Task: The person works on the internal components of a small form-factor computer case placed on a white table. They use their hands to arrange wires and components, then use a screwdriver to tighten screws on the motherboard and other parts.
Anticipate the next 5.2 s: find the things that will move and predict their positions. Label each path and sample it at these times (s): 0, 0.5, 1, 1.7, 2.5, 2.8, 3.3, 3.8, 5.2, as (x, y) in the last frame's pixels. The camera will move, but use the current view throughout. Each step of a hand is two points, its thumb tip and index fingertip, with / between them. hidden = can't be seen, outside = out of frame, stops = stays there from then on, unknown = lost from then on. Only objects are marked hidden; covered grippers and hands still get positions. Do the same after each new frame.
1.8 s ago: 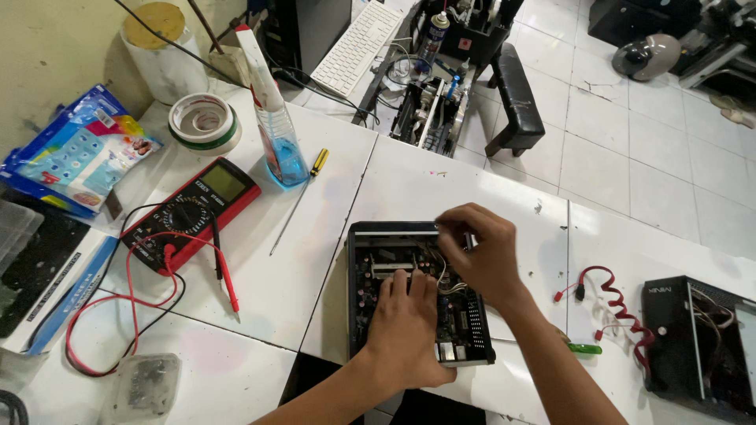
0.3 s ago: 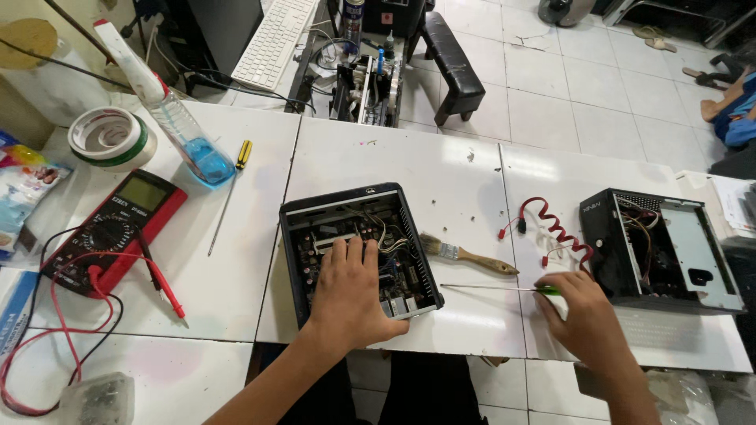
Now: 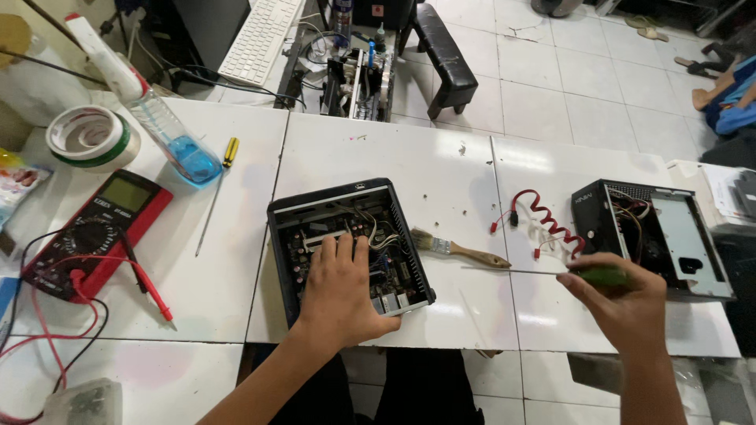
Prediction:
green-handled screwdriver: (573, 274) (526, 191) (459, 172) (447, 169) (443, 170) (446, 167) (442, 166) (441, 166) (429, 220)
right hand: (564, 284)/(574, 272) (522, 194)/(520, 195) (458, 179)/(462, 184) (452, 175)/(457, 179) (449, 176)/(456, 182) (453, 172)/(456, 174) (450, 171)/(454, 174) (448, 171)/(455, 177) (439, 235)/(452, 244)

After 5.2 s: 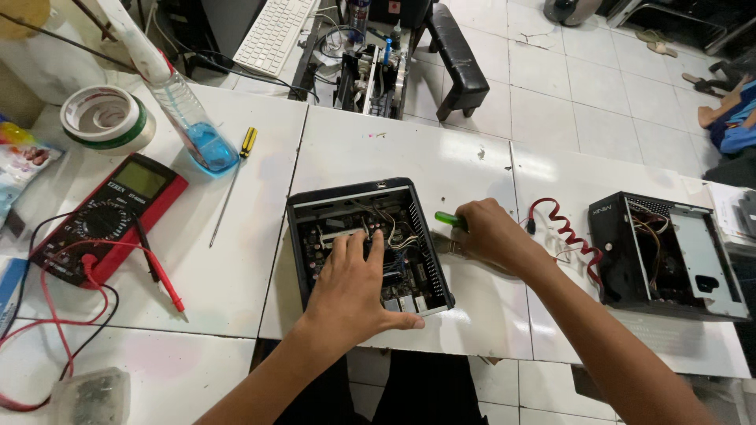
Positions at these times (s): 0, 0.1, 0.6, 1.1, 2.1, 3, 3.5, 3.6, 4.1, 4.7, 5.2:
green-handled screwdriver: (456, 222) (453, 218) (452, 168) (436, 176) (515, 164) (508, 166) (501, 164) (492, 164) (479, 163) (467, 157) (462, 155)
small metal screw: hidden hidden hidden hidden (364, 173) (365, 172) (364, 170) (358, 167) (349, 166) stops
left hand: (425, 332)/(379, 237) (427, 321)/(379, 239) (410, 195)/(406, 172) (400, 189)/(404, 184) (364, 179)/(366, 174) (367, 177)/(370, 174) (365, 175)/(368, 172) (356, 171)/(362, 169) (349, 171)/(354, 166) (353, 176)/(354, 160) (349, 174)/(356, 158)
right hand: (460, 238)/(472, 248) (461, 240)/(463, 242) (410, 182)/(412, 169) (396, 195)/(396, 171) (565, 156)/(507, 162) (565, 155)/(508, 166) (545, 149)/(499, 169) (533, 146)/(487, 169) (520, 147)/(477, 168) (499, 146)/(469, 159) (468, 150)/(475, 155)

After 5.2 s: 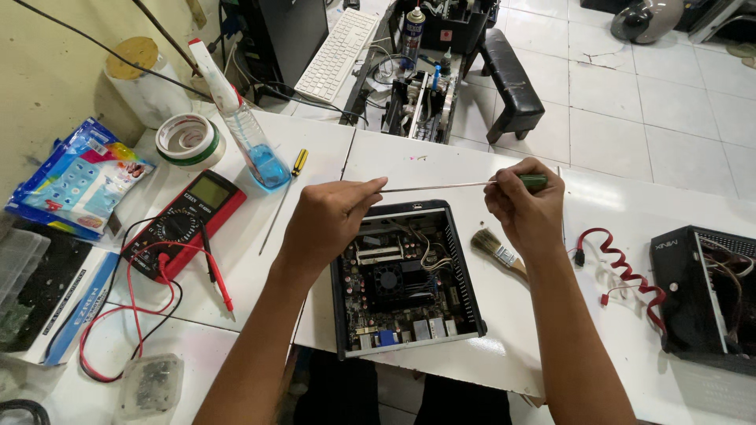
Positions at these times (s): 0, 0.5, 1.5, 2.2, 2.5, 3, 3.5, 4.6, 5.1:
left hand: (382, 199)/(389, 184) (373, 212)/(385, 197) (381, 212)/(389, 178) (389, 219)/(401, 180) (390, 219)/(398, 175) (383, 216)/(392, 179) (384, 206)/(392, 194) (378, 211)/(367, 164) (375, 209)/(366, 166)
right hand: (502, 178)/(510, 183) (519, 166)/(499, 180) (516, 166)/(495, 180) (520, 170)/(499, 183) (516, 169)/(498, 184) (518, 170)/(499, 184) (523, 171)/(504, 184) (524, 170)/(503, 184) (516, 171)/(496, 186)

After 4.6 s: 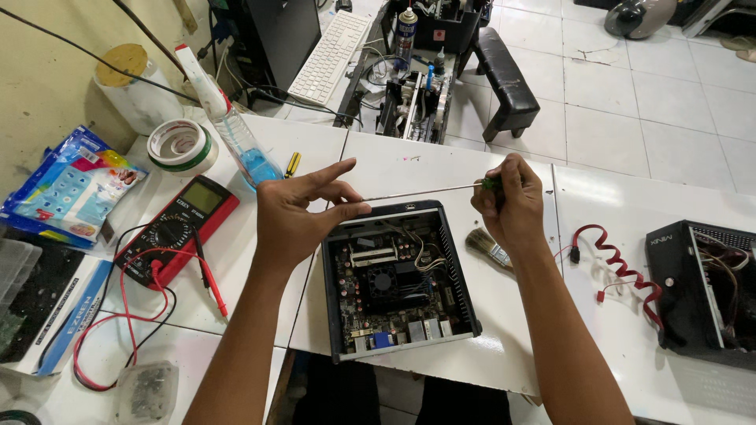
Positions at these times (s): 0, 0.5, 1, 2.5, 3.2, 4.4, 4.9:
green-handled screwdriver: (482, 184) (477, 185) (479, 183) (447, 199) (445, 199) (446, 198) (440, 197)
left hand: (367, 212)/(355, 166) (364, 210)/(354, 167) (369, 205)/(361, 170) (354, 211)/(345, 174) (368, 210)/(348, 172) (360, 194)/(335, 160) (355, 189)/(337, 165)
right hand: (515, 168)/(495, 182) (507, 169)/(487, 184) (510, 166)/(489, 181) (449, 201)/(448, 201) (443, 203)/(441, 212) stops

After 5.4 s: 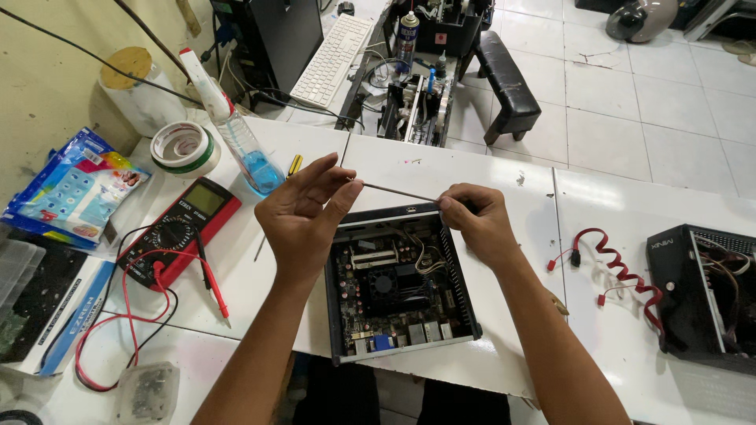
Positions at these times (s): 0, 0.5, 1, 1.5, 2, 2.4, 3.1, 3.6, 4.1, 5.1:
green-handled screwdriver: (439, 202) (446, 198) (452, 191) (455, 191) (461, 186) (463, 191) (465, 222) (455, 235) (430, 229) (419, 233)
small metal screw: hidden (360, 169) (372, 155) (375, 151) (381, 143) (391, 147) (374, 223) hidden hidden hidden
left hand: (360, 195)/(334, 164) (352, 189)/(324, 151) (375, 207)/(358, 173) (440, 376)/(427, 265) (452, 361)/(424, 260) (463, 352)/(427, 263) (455, 358)/(431, 270) stops
right hand: (442, 207)/(440, 212) (451, 202)/(447, 206) (463, 195)/(452, 200) (466, 191)/(456, 199) (471, 186)/(461, 197) (474, 192)/(465, 201) (465, 228)/(467, 233) (453, 250)/(457, 237) (426, 236)/(429, 229) (417, 242)/(419, 236)

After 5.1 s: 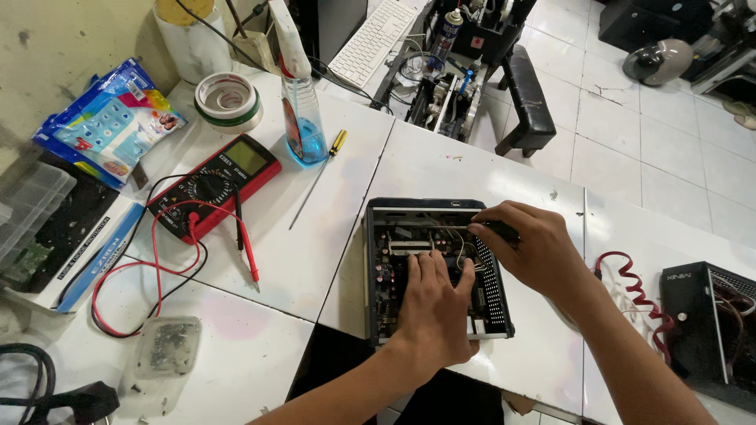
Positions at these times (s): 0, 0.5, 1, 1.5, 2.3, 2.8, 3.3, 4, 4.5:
green-handled screwdriver: (478, 227) (475, 228) (484, 228) (481, 228) (479, 230) (476, 234) (469, 234) (551, 278) hidden
right hand: (476, 235)/(477, 229) (471, 237)/(475, 229) (482, 239)/(482, 228) (479, 240)/(480, 229) (475, 241)/(478, 229) (474, 246)/(476, 234) (464, 247)/(467, 232) (539, 285)/(547, 273) (496, 258)/(493, 248)

